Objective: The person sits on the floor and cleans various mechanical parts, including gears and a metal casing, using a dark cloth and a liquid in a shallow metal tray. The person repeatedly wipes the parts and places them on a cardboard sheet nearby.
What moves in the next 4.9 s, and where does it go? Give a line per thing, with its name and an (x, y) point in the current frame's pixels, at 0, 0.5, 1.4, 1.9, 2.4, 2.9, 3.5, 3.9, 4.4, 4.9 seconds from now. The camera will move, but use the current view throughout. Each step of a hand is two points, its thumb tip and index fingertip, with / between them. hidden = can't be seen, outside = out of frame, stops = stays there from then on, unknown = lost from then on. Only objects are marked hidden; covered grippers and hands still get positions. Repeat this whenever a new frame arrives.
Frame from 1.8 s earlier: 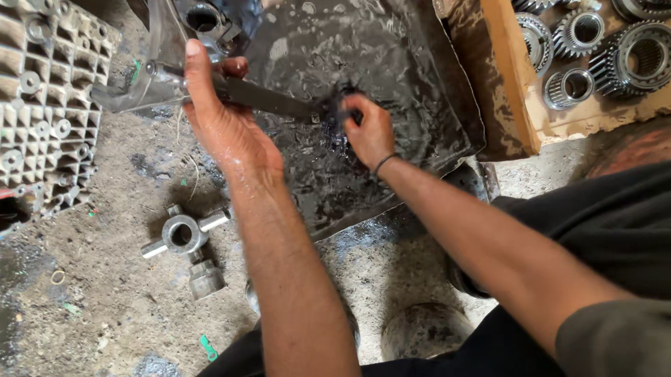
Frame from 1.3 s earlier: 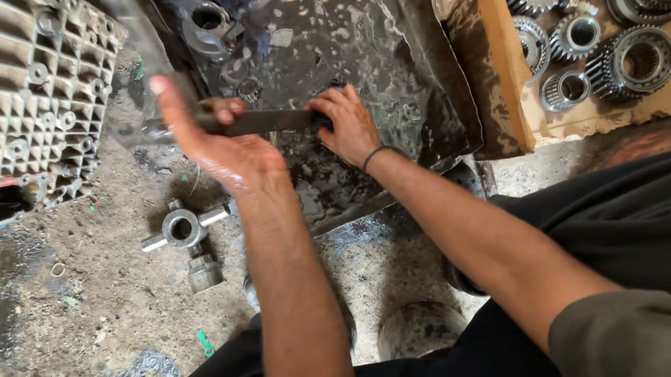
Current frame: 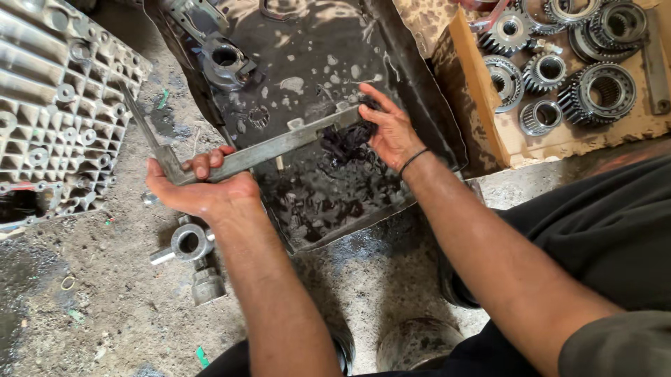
long steel shift rail with forks: (262, 151) (260, 133) (249, 124) (251, 126) (296, 117) (322, 97) (306, 78) (311, 149) (208, 183) (222, 191)
dark wet cloth: (346, 141) (359, 142) (352, 191) (352, 191) (352, 191) (352, 191) (352, 191) (352, 191) (352, 191) (347, 130)
left hand: (143, 169)/(180, 166) (131, 136)/(182, 146) (171, 122)/(216, 111) (160, 111)/(183, 82) (211, 99)/(213, 92) (264, 119)/(286, 117) (146, 112)/(252, 154) (3, 167)/(178, 194) (22, 222)/(95, 223) (105, 193)/(157, 210)
right hand: (361, 109)/(359, 89) (362, 104)/(361, 111) (326, 136)/(334, 162) (320, 127)/(329, 168) (319, 120)/(318, 174) (315, 101)/(322, 123) (293, 57)/(306, 68) (278, 94)/(234, 100) (279, 165)/(280, 179) (345, 154)/(337, 124)

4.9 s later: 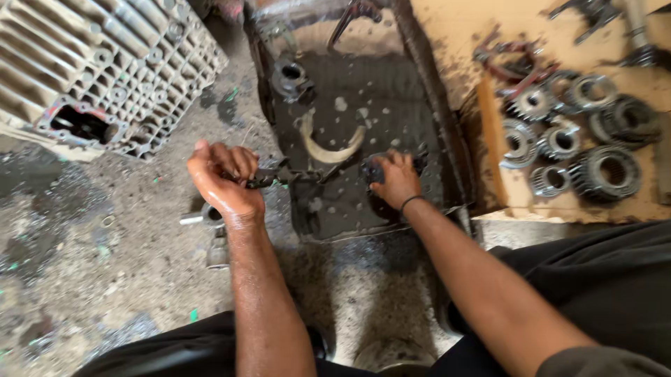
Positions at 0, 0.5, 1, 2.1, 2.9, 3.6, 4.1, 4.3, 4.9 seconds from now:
long steel shift rail with forks: (275, 176) (276, 167) (287, 151) (278, 155) (318, 138) (304, 116) (304, 129) (310, 129) (315, 147)
dark wet cloth: (383, 170) (399, 169) (388, 171) (323, 153) (357, 149) (328, 151) (355, 156) (336, 166) (346, 173)
left hand: (196, 145)/(223, 173) (217, 128)/(238, 159) (234, 106)/(255, 143) (248, 129)/(247, 120) (293, 112)/(280, 110) (280, 100)/(270, 96) (284, 106)/(275, 99) (295, 104)/(284, 98) (292, 113)/(282, 105)
right hand: (374, 189)/(376, 162) (387, 186)/(393, 167) (394, 167)/(397, 160) (335, 153)/(336, 142) (352, 164)/(356, 162) (330, 155)/(329, 149) (361, 132)/(358, 127) (334, 155)/(334, 152) (349, 199)/(338, 182)

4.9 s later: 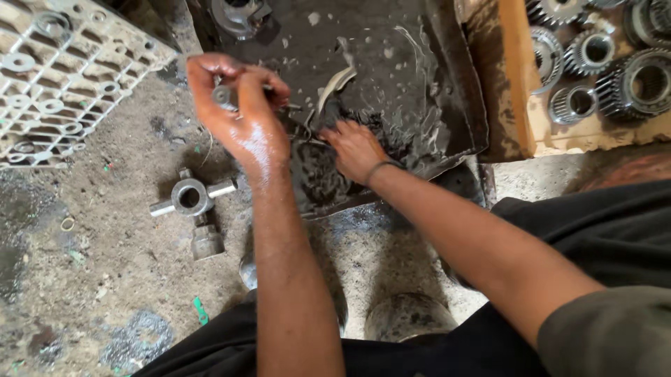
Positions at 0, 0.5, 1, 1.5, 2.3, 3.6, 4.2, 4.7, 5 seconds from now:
long steel shift rail with forks: (294, 117) (285, 123) (276, 131) (274, 128) (281, 75) outside outside outside (321, 35)
dark wet cloth: (333, 120) (365, 108) (412, 111) (386, 99) (295, 88) outside outside outside (331, 36)
left hand: (249, 72)/(229, 65) (238, 78)/(230, 77) (218, 90)/(218, 88) (206, 90)/(205, 94) (239, 29)/(259, 18) outside outside outside outside
right hand: (342, 153)/(326, 134) (360, 135)/(356, 126) (420, 106)/(435, 103) (379, 74)/(382, 65) (286, 88)/(285, 65) outside outside outside (326, 30)/(323, 10)

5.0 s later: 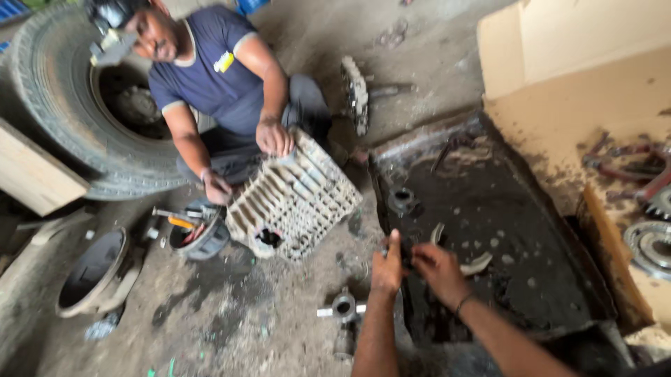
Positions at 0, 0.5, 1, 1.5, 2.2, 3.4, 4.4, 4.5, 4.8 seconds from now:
long steel shift rail with forks: (413, 262) (407, 257) (407, 267) (401, 275) (368, 300) (361, 299) (369, 298) (370, 301) (376, 300)
dark wet cloth: (419, 262) (407, 251) (418, 268) (425, 248) (397, 305) (409, 285) (412, 290) (416, 298) (428, 295)
left hand: (396, 231)/(399, 238) (385, 241)/(397, 246) (390, 250)/(390, 253) (375, 253)/(368, 246) (342, 283)/(353, 284) (334, 281)/(346, 284) (352, 277)/(364, 287) stops
right hand: (416, 259)/(416, 250) (411, 265)/(412, 258) (420, 270)/(424, 268) (447, 231)/(438, 230) (397, 290)/(394, 286) (428, 274)/(433, 276) (412, 298)/(411, 287) (413, 312)/(410, 297) (433, 300)/(429, 291)

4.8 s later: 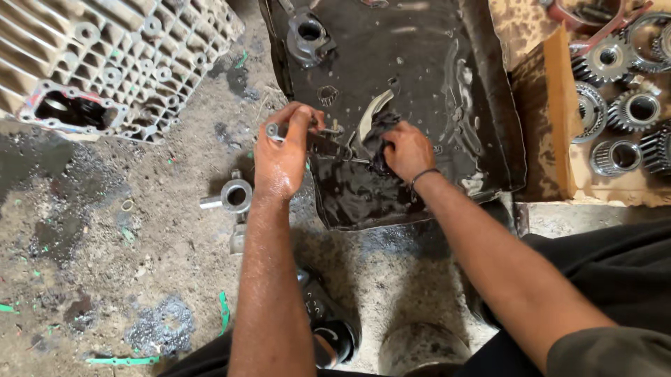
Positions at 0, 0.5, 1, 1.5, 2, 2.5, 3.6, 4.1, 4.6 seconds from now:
long steel shift rail with forks: (330, 145) (332, 141) (329, 140) (329, 147) (332, 156) (330, 159) stops
dark wet cloth: (382, 141) (366, 138) (399, 112) (386, 157) (418, 136) (398, 151) (393, 154) stops
left hand: (303, 108)/(318, 124) (302, 113)/(319, 129) (291, 117)/(310, 132) (302, 107)/(317, 124) (304, 119)/(320, 133) (298, 125)/(314, 137) stops
right hand: (381, 148)/(377, 138) (365, 139)/(357, 129) (424, 82)/(433, 72) (386, 166)/(384, 154) (426, 119)/(429, 111) (370, 176)/(361, 150) (355, 177)/(354, 149) (348, 179)/(346, 153) (345, 177)/(341, 152)

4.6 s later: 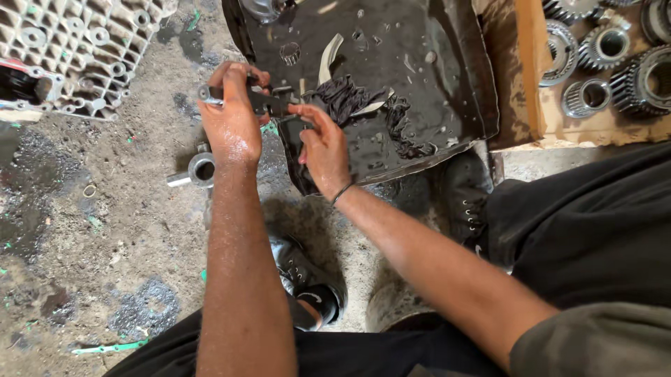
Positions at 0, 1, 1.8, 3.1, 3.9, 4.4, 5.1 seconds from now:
long steel shift rail with forks: (273, 105) (269, 114) (312, 45) outside hidden hidden outside
dark wet cloth: (341, 98) (387, 100) (373, 108) stops
dark reddish shift fork: hidden hidden outside outside outside outside (314, 17)
left hand: (236, 67)/(257, 81) (249, 31)/(263, 47) outside (364, 155)/(333, 129) (344, 160)/(315, 126) (347, 162)/(315, 129) (344, 142)/(328, 114)
right hand: (303, 134)/(296, 108) (391, 87)/(400, 67) (355, 79)/(366, 71) outside outside outside (320, 23)/(322, 13)

